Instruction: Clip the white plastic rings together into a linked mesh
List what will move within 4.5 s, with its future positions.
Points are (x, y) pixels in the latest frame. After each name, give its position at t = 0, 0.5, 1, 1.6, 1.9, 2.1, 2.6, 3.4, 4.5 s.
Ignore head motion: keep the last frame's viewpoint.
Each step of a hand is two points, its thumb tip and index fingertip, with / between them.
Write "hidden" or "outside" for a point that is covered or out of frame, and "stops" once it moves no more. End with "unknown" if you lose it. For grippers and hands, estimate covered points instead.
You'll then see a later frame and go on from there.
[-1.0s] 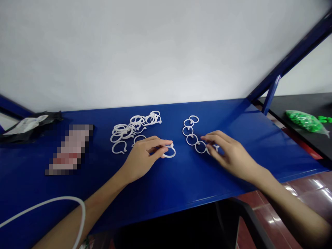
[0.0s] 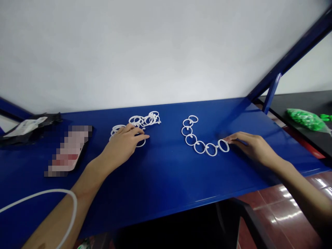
white plastic clip ring: (140, 141) (140, 141) (151, 145) (156, 152) (162, 149) (163, 147) (164, 150) (221, 132) (226, 139)
left hand: (135, 139)/(149, 137) (143, 138)/(148, 137) (150, 139)/(151, 140) (159, 145)/(159, 149) (158, 139)/(160, 140) (161, 142)/(161, 142) (160, 146)/(165, 151) (147, 131)/(147, 126) (141, 131)/(148, 123)
right hand: (231, 141)/(226, 141) (228, 140)/(222, 140) (217, 142)/(211, 139) (162, 151)/(159, 149) (163, 145)/(165, 146) (163, 144)/(166, 146) (166, 151)/(168, 155) (220, 125)/(218, 128) (224, 134)/(224, 136)

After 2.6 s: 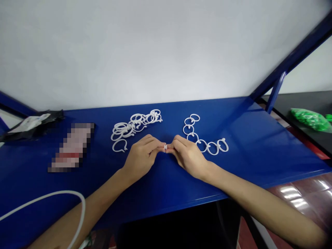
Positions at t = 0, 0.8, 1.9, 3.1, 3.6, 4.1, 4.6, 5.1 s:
white plastic clip ring: (165, 147) (223, 130) (228, 138) stops
white plastic clip ring: hidden hidden hidden (163, 137) (167, 143) (180, 131) (229, 125) (226, 130)
left hand: (162, 144)/(166, 149) (148, 129)/(149, 124) (143, 128)/(150, 121) (161, 133)/(161, 128) (165, 140)/(166, 139) (163, 139)/(167, 133) (154, 122)/(152, 122) (155, 126)/(154, 125)
right hand: (167, 148)/(169, 153) (222, 124)/(220, 126) (226, 133)/(225, 135) (169, 137)/(167, 135) (170, 141)/(169, 143) (185, 126)/(181, 123) (226, 121)/(224, 123) (223, 126)/(221, 127)

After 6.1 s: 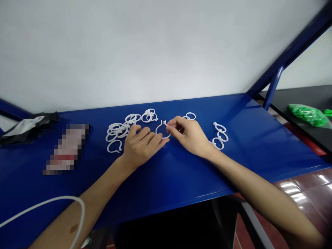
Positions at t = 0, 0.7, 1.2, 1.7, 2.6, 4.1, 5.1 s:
white plastic clip ring: (163, 130) (168, 136) (184, 128) (216, 119) (214, 122) stops
white plastic clip ring: hidden hidden hidden hidden (148, 117) (156, 138) (161, 143)
left hand: (167, 139)/(162, 138) (164, 133)/(165, 136) (167, 134)/(165, 132) (153, 119)/(150, 120) (147, 120)/(145, 122) (162, 146)/(160, 148) (159, 141)/(161, 139)
right hand: (167, 127)/(168, 128) (171, 136)/(169, 138) (187, 123)/(183, 124) (212, 116)/(212, 117) (210, 117)/(209, 118) (161, 141)/(163, 145) (167, 144)/(167, 145)

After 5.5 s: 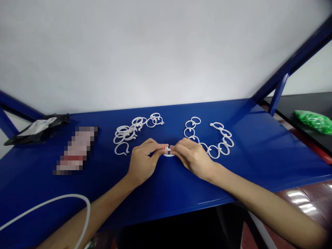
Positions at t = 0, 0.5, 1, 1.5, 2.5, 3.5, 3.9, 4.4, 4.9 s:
white plastic clip ring: (169, 151) (197, 127) (211, 122) stops
white plastic clip ring: (151, 122) (151, 122) (151, 122) (151, 122) (151, 122) (162, 139) (165, 146) (168, 153) (200, 121)
left hand: (166, 146)/(170, 147) (166, 145)/(170, 141) (163, 143)/(166, 144) (163, 143)/(166, 144) (160, 137)/(163, 138) (153, 137)/(156, 141) (162, 142)/(164, 140) (165, 148)/(167, 151) (153, 138)/(158, 135)
right hand: (173, 151)/(172, 155) (197, 124)/(190, 126) (207, 119)/(206, 121) (205, 119)/(204, 119) (208, 116)/(205, 115) (169, 144)/(167, 138) (171, 146)/(168, 145) (172, 153)/(169, 157) (199, 126)/(198, 128)

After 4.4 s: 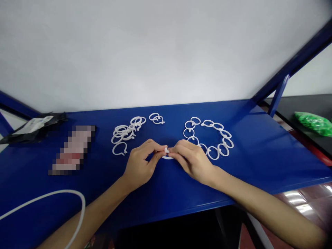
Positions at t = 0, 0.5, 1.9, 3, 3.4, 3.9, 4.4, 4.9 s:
white plastic clip ring: (168, 154) (200, 122) stops
white plastic clip ring: (154, 117) (154, 117) (154, 117) (170, 151) (170, 148) stops
left hand: (164, 149)/(166, 152) (152, 138)/(157, 135) (149, 134)/(150, 130) (168, 150)/(171, 149) stops
right hand: (172, 154)/(168, 158) (199, 127)/(197, 128) (194, 130)/(191, 129) (175, 153)/(173, 153) (195, 130)/(193, 127) (204, 124)/(206, 118) (209, 121)/(209, 118) (210, 119)/(210, 116)

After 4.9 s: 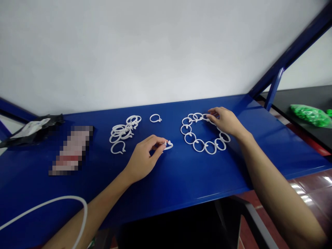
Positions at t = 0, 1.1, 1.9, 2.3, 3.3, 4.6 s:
white plastic clip ring: (167, 145) (169, 148) (169, 154) (170, 147) (202, 124) (201, 124)
white plastic clip ring: (155, 118) (155, 118) (155, 118) (155, 118) (155, 121) (173, 152)
left hand: (165, 144)/(168, 145) (167, 146)/(170, 145) (164, 151)/(177, 149) (165, 148)/(176, 145) (157, 125)/(158, 126) (170, 152)/(173, 156)
right hand: (206, 115)/(207, 112) (174, 147)/(173, 145) (173, 157)/(172, 160) (174, 151)/(173, 149) (203, 127)/(202, 128) (178, 154)/(176, 157)

